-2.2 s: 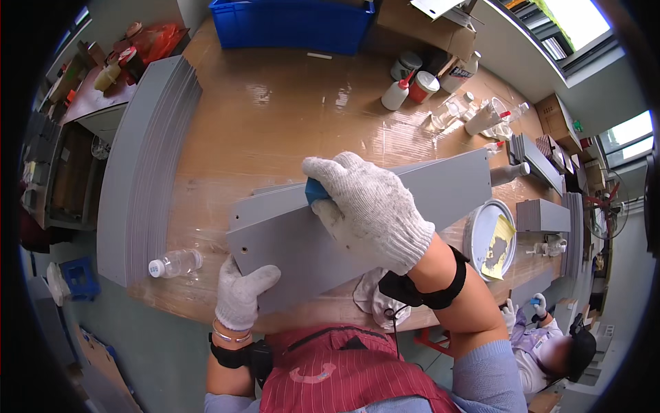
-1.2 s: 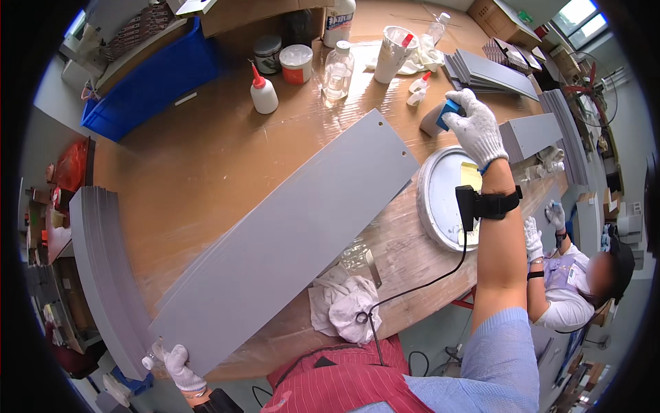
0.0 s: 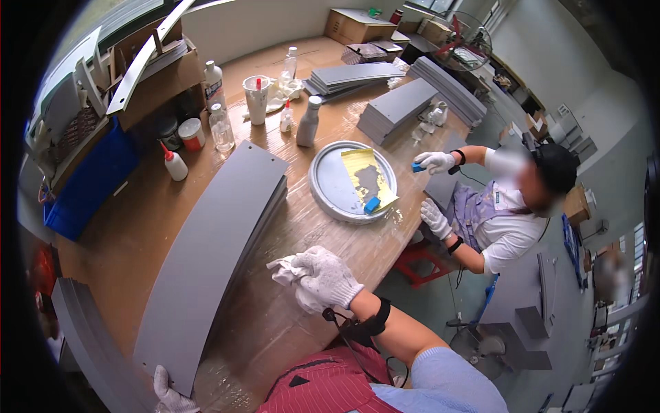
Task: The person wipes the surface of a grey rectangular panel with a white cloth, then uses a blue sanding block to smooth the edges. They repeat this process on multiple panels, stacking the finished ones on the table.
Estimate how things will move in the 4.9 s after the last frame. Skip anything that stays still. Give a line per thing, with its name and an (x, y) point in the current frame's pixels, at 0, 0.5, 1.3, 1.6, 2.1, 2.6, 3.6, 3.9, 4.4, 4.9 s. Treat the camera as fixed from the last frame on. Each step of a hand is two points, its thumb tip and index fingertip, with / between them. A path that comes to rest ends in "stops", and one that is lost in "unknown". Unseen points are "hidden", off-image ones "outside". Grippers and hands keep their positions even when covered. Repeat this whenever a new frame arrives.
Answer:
long grey panel: (201, 253) (334, 258) (488, 351) (413, 401) (350, 330) (318, 316) (307, 368) (253, 403) hidden hidden
white cloth: (294, 277) (312, 305) (390, 401) (388, 393) outside (249, 390) (381, 281) (375, 301) (290, 394) (266, 347)
left hand: (158, 366)/(158, 354) (167, 370)/(156, 339) (336, 406)/(339, 382) outside/(319, 378) outside outside outside unknown
right hand: (302, 277)/(294, 265) (151, 383)/(138, 352) (408, 405)/(439, 379) (426, 392)/(457, 367) outside/(284, 409) (280, 393)/(268, 374) (376, 286)/(368, 281) (375, 305)/(358, 288) (297, 402)/(267, 367) (289, 354)/(294, 334)

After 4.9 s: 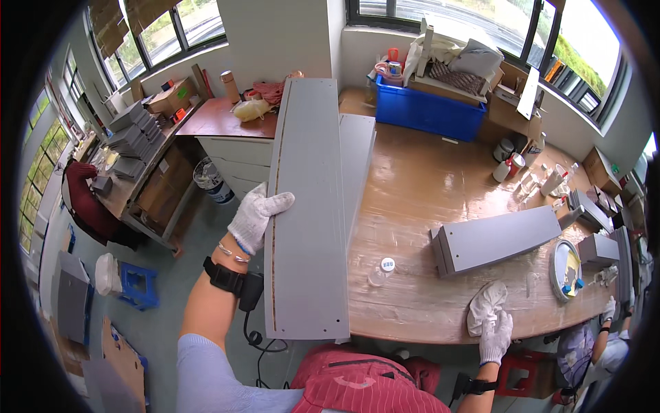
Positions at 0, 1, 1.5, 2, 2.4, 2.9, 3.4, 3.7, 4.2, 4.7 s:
long grey panel: (307, 206) (342, 191) (331, 184) (338, 191) (357, 170) stops
white drawer: (235, 146) (235, 146) (235, 146) (235, 146) (235, 146) (235, 146) (235, 146) (227, 138) (227, 160) (223, 178)
white knit glove: hidden hidden hidden hidden hidden (185, 271) (252, 162) (259, 192) (233, 186) (230, 184)
left hand: (291, 196)/(295, 184) (326, 179)/(325, 176) (269, 219)/(266, 209) (300, 265)/(292, 249) (224, 281)/(250, 272) (167, 251)/(182, 242) (208, 182)/(209, 174) (235, 160)/(236, 146) (214, 178)/(221, 167) (226, 156)/(228, 148)
right hand: (486, 324)/(502, 313) (493, 340)/(519, 332) (520, 336)/(523, 315) (338, 290)/(356, 264) (237, 279)/(238, 262) (210, 217)/(217, 228) (257, 164)/(256, 169) (281, 171)/(275, 176) (248, 178)/(250, 176) (238, 175)/(247, 180)

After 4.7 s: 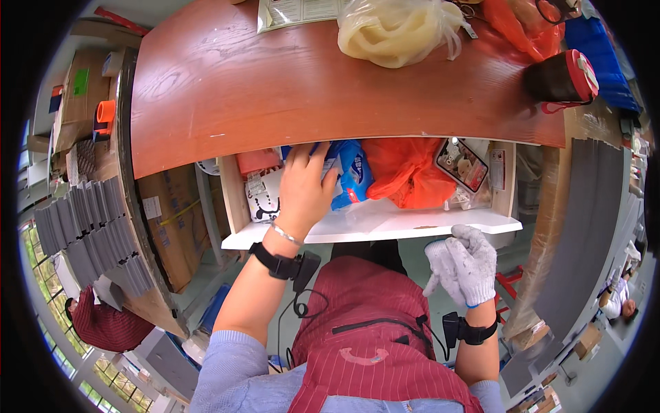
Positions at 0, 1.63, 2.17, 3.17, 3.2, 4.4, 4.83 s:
white tissue roll: hidden (365, 232) (346, 238) (335, 193) (326, 189) (325, 204) (325, 204)
white knit glove: (443, 268) (398, 304) (381, 307) (386, 287) (387, 288) hidden outside
left hand: (332, 167)/(327, 144) (370, 282)/(331, 234) (368, 271)/(326, 215) (345, 206)/(352, 182) (342, 199)/(348, 182) unknown
right hand: (451, 242)/(454, 229) (391, 266)/(387, 244) (363, 256)/(368, 233) (468, 230)/(450, 215) (468, 233)/(453, 219) unknown

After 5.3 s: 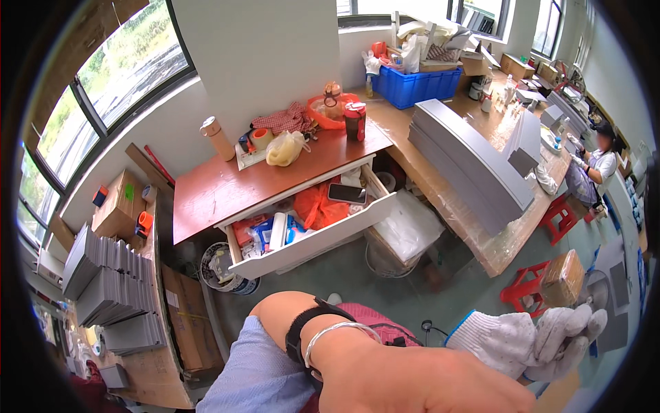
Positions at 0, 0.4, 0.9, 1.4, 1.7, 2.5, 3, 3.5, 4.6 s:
white knit glove: (497, 339) (498, 339) (499, 328) (502, 319) (503, 320) (497, 318) (496, 325) (489, 324) (489, 313)
left hand: outside outside outside (483, 338)/(520, 350) (482, 346)/(536, 331) (505, 338)/(509, 339) (473, 339)/(492, 334) (431, 380)/(441, 363) (376, 344)/(392, 345)
right hand: (580, 344)/(596, 314) (578, 338)/(588, 311) (575, 319)/(581, 294) (572, 305)/(574, 284) (569, 302)/(571, 282) (557, 297)/(559, 284) (555, 300)/(557, 283) (549, 297)/(552, 278) (541, 291)/(545, 273)

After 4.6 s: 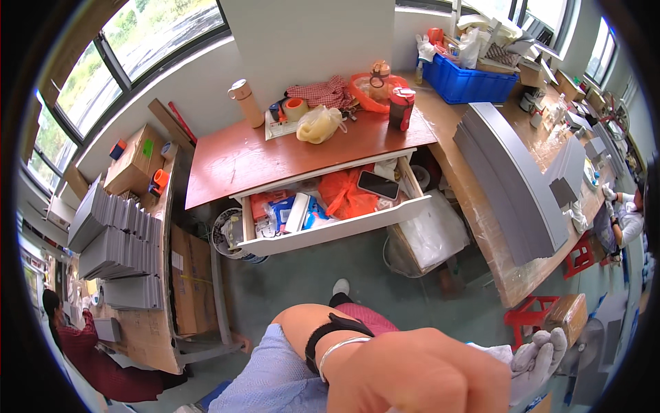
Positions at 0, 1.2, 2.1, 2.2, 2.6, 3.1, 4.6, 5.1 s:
white knit glove: (495, 354) (459, 320) (350, 259) (344, 259) (342, 267) (357, 293) outside outside
left hand: outside (259, 263)/(260, 259) (215, 243)/(216, 243) (216, 240)/(218, 242) (255, 274)/(259, 278) (281, 248)/(288, 248) unknown
right hand: (549, 348)/(560, 330) (507, 268)/(506, 257) (366, 212)/(368, 210) (358, 216)/(361, 213) (355, 239)/(357, 234) (377, 270)/(381, 267) outside outside

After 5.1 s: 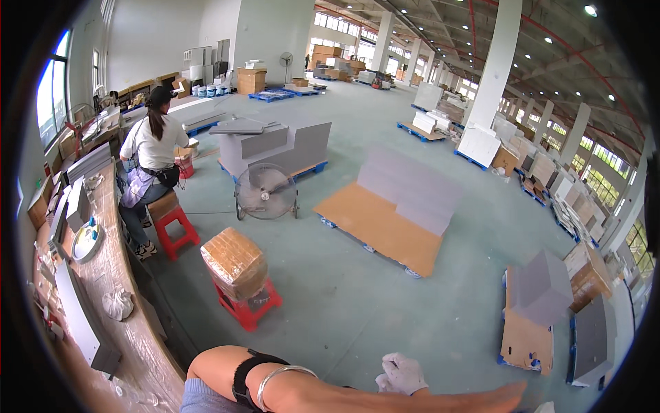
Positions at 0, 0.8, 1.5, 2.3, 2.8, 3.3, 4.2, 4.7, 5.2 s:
long grey panel: (76, 310) (76, 310) (76, 310) (76, 310) (76, 310) (76, 310) (93, 328) (99, 331) (102, 333)
white cloth: (118, 304) (118, 304) (118, 304) (118, 304) (118, 304) (118, 304) (109, 287) (63, 304) (69, 305)
white knit glove: (386, 383) (322, 263) (229, 256) (141, 254) (113, 225) (92, 245) hidden hidden hidden
left hand: outside (312, 278)/(315, 249) (239, 265)/(230, 267) (143, 273)/(142, 269) (112, 223)/(118, 217) (93, 237)/(87, 239) (112, 367)/(114, 388) (117, 370)/(120, 392) (118, 374)/(121, 393)
right hand: (388, 364)/(387, 362) (325, 224)/(324, 227) (232, 260)/(229, 260) (145, 248)/(143, 254) (125, 246)/(125, 240) (109, 245)/(105, 241) (104, 290)/(98, 291) (71, 306)/(65, 308) (76, 305)/(68, 309)

